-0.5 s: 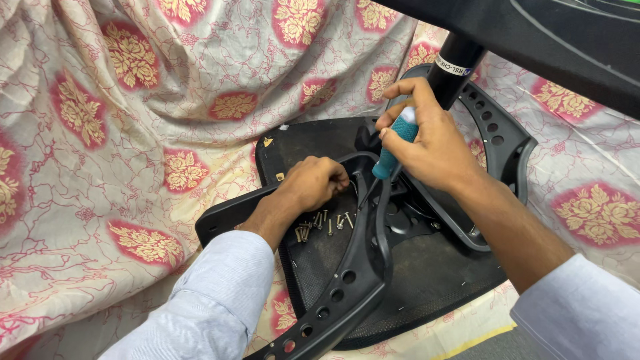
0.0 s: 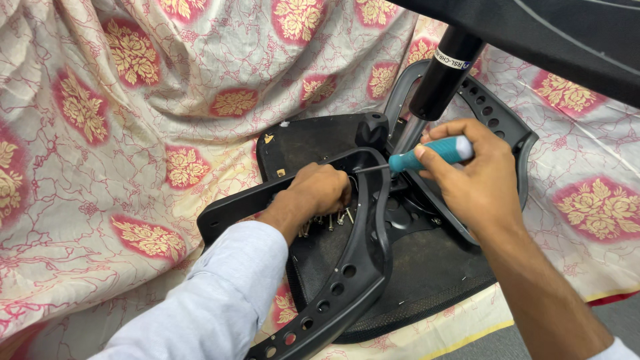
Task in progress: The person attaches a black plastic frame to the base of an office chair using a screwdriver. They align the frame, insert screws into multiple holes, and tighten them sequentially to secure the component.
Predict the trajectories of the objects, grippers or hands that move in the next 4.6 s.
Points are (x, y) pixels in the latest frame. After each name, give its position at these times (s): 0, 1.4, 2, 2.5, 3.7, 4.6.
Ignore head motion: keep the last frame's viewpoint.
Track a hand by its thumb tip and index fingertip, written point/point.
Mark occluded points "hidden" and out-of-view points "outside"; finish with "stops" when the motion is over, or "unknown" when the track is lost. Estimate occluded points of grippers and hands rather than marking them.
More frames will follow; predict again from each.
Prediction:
teal-handled screwdriver: (415, 159) (418, 183) (432, 179) (433, 179) (449, 180) (456, 179)
left hand: (332, 205)/(342, 203) (349, 192)/(353, 190) (349, 164)/(357, 155) (354, 157)/(363, 138) (353, 171)/(363, 146) (349, 178)/(341, 145)
right hand: (418, 148)/(429, 139) (433, 182)/(438, 175) (443, 177)/(451, 173) (447, 178)/(454, 174) (465, 181)/(470, 175) (472, 181)/(479, 172)

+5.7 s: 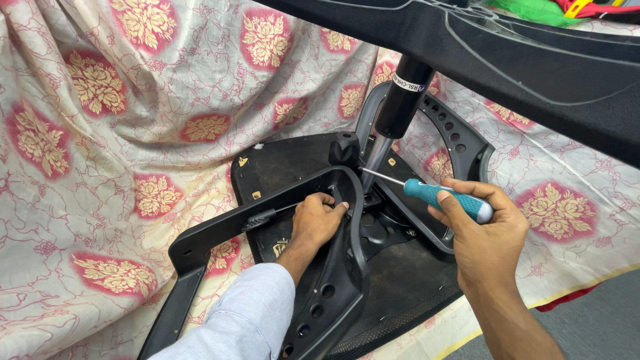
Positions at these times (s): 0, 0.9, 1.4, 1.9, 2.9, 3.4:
teal-handled screwdriver: (427, 192) (373, 159) (355, 129) (350, 133) (348, 135) (331, 137)
left hand: (345, 206)/(330, 202) (346, 203)/(339, 193) stops
right hand: (443, 192)/(448, 187) (374, 148)/(393, 117) (346, 107)/(358, 87) (338, 119)/(354, 89) (338, 122)/(350, 97) (317, 125)/(304, 71)

